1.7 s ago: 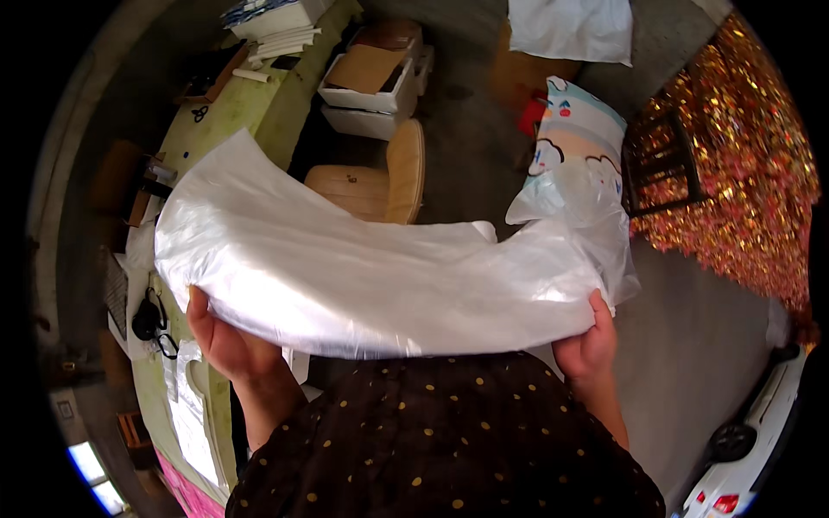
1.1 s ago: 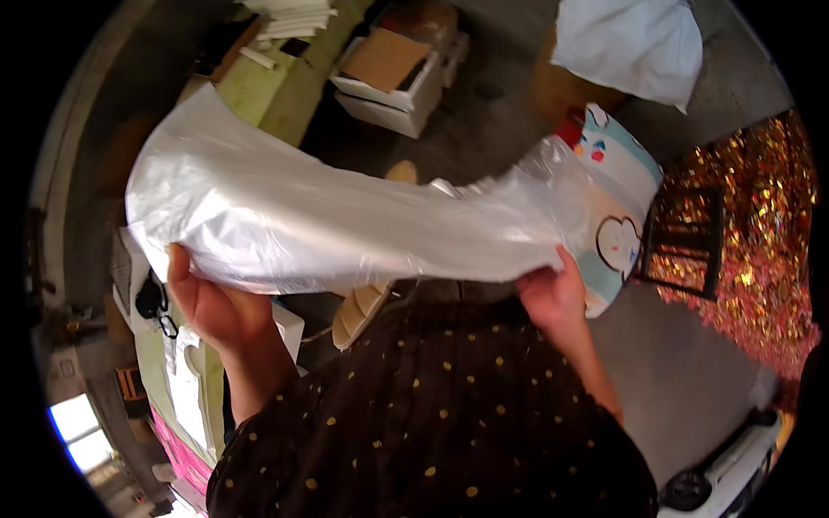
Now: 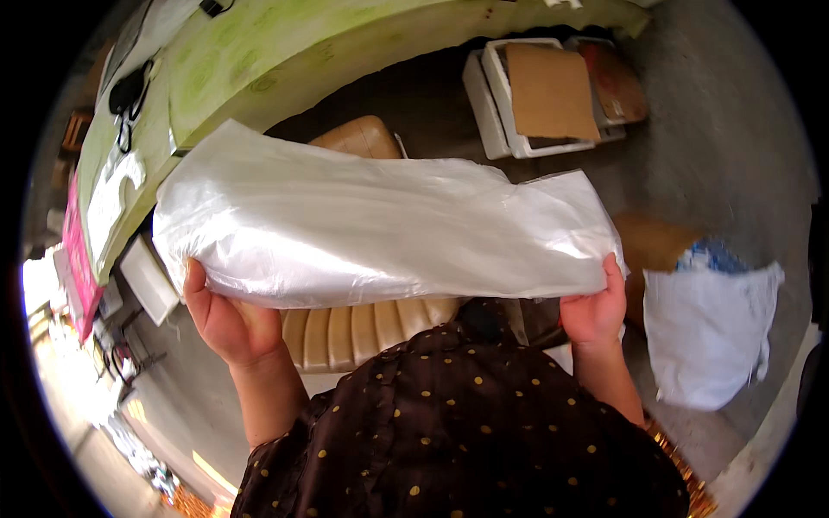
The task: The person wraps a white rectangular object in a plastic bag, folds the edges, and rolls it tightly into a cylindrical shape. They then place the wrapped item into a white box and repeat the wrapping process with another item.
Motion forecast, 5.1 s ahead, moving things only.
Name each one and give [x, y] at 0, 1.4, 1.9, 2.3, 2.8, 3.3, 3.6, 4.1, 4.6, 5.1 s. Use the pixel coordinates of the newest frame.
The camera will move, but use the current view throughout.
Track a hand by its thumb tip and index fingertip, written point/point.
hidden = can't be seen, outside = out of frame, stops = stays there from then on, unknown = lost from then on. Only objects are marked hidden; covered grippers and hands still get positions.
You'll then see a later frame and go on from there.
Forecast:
stack of white plastic aprons: [382, 227] [587, 8] outside outside outside outside outside [284, 41] [282, 46] [304, 82]
left hand: [191, 269]/[207, 220] outside outside outside outside outside outside [198, 116]/[206, 111] [200, 133]/[209, 129] [198, 147]/[205, 148]
right hand: [611, 257]/[588, 233] [737, 142]/[718, 122] outside unknown

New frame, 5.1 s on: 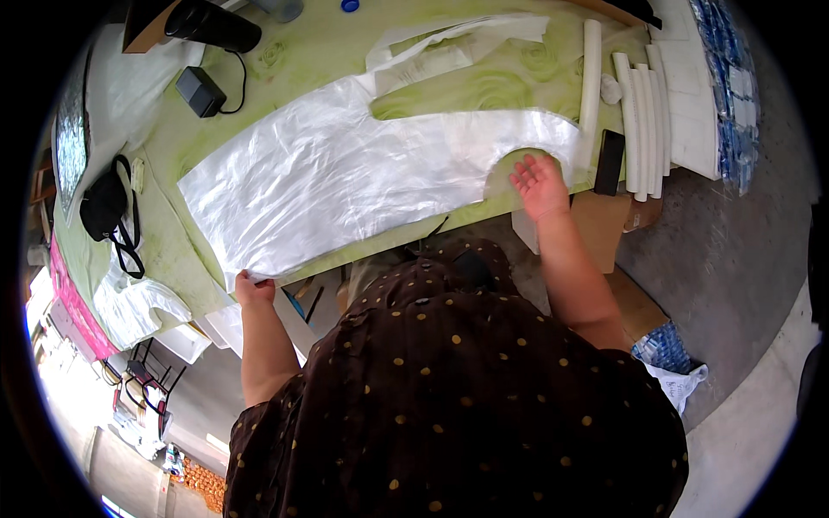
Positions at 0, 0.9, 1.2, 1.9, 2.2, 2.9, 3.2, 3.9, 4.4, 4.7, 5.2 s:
left hand: [244, 269]/[248, 260] [243, 273]/[246, 265] [243, 275]/[247, 268] [244, 275]/[248, 267] [244, 275]/[248, 269] [244, 272]/[248, 267] [244, 273]/[248, 267] [244, 281]/[248, 273] [229, 290]/[226, 316] [251, 297]/[239, 310] [260, 221]/[245, 215]
right hand: [537, 158]/[537, 154] [577, 136]/[576, 130] [595, 151]/[594, 137] [558, 131]/[560, 128] [553, 135]/[548, 129] [492, 139]/[499, 125] [520, 136]/[527, 126] [570, 129]/[580, 123] [562, 85]/[568, 63] [487, 52]/[474, 27] [471, 62]/[469, 38]

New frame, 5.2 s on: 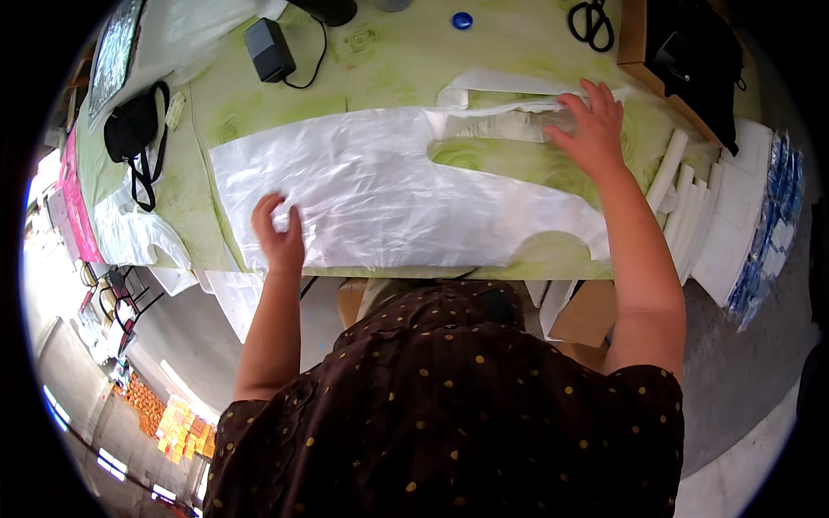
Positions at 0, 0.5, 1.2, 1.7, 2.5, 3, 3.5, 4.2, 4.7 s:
left hand: [293, 208]/[279, 197] [362, 155]/[355, 142] stops
right hand: [555, 127]/[562, 102] [615, 153]/[621, 137] [548, 147]/[542, 132] [536, 183]/[524, 165] [568, 121]/[569, 113] [581, 175]/[573, 144] [622, 134]/[611, 98] [516, 177]/[515, 153] [537, 180]/[530, 166]

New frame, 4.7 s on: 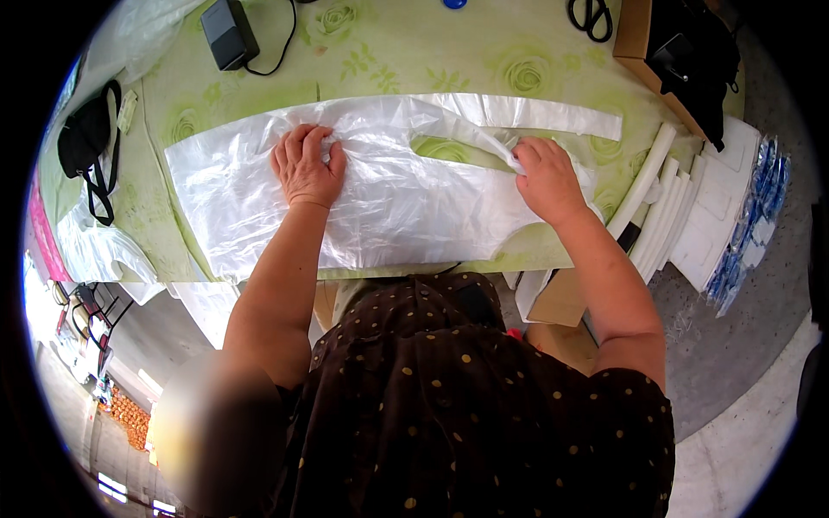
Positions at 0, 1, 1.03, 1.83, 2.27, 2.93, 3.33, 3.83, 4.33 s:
right hand: [524, 171]/[518, 157] [579, 138]/[586, 124] [580, 139]/[586, 123] [586, 132]/[593, 115] [605, 136]/[611, 128] [579, 172]/[588, 159] [580, 184]/[584, 173] [573, 171]/[584, 161] [601, 131]/[609, 127]

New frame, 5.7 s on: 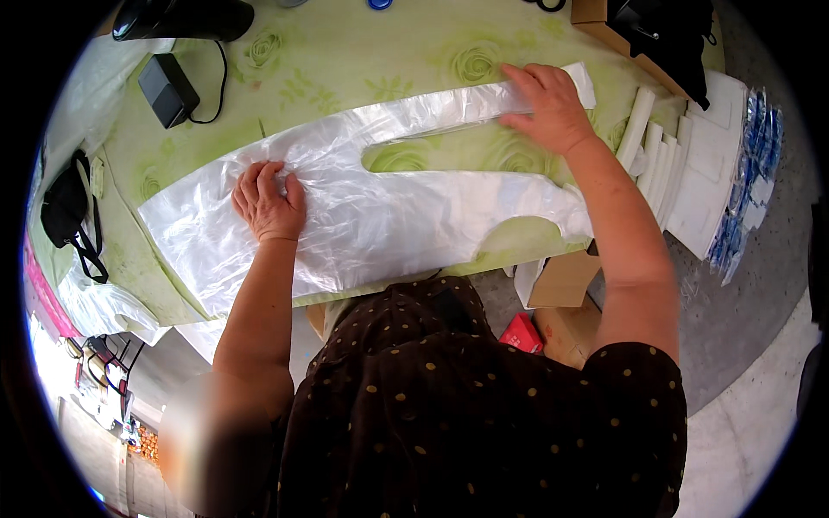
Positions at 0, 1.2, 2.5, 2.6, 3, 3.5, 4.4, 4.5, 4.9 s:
stack of white plastic aprons: [347, 207] [350, 207] [309, 217] [305, 219] [297, 220] [299, 212] [300, 228] stops
left hand: [290, 178]/[279, 164] [288, 174]/[277, 159] [226, 184]/[217, 171] [194, 195]/[185, 185] [215, 255]/[200, 235] [209, 255]/[192, 234] [202, 268]/[188, 259] [216, 269]/[200, 256] [213, 268]/[201, 257]
right hand: [509, 117]/[505, 72] [563, 222]/[572, 203] [415, 208]/[400, 184] [416, 207]/[401, 183] [417, 210]/[403, 185] [416, 212]/[406, 184] [412, 245]/[407, 231] [396, 254]/[390, 239] [391, 257]/[388, 242]

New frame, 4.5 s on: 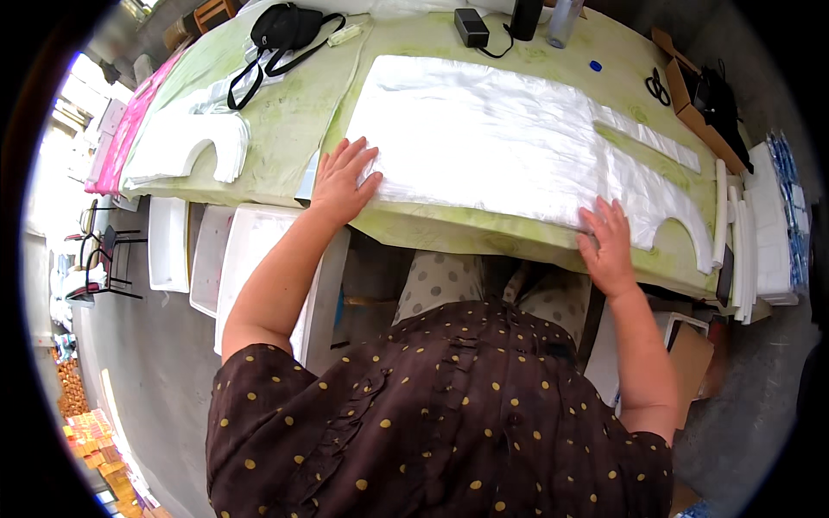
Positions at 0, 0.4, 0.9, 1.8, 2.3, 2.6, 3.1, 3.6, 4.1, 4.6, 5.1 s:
long white roll: [720, 214] [720, 214] [721, 212] [734, 201] [591, 175] [595, 180] [609, 186] stops
single translucent plastic apron: hidden hidden hidden hidden hidden hidden hidden [631, 202] [658, 188] [572, 134] [548, 145]
left hand: [374, 174]/[372, 149] [368, 174]/[368, 155] [344, 173]/[351, 152] [334, 172]/[341, 155] [344, 161]/[342, 145] [450, 184]/[457, 150] [626, 231]/[624, 214] [629, 200]/[619, 200] [655, 207]/[640, 181] [550, 110]/[541, 102] [540, 146]/[543, 122]
right hand: [584, 235]/[588, 209] [576, 244]/[583, 215] [699, 244]/[714, 238] [718, 247]/[727, 236] [586, 236]/[595, 213] [582, 237]/[595, 214] [602, 294]/[601, 285] [623, 280]/[625, 270] [651, 206]/[667, 177] [656, 204]/[672, 183] [655, 208]/[661, 192]

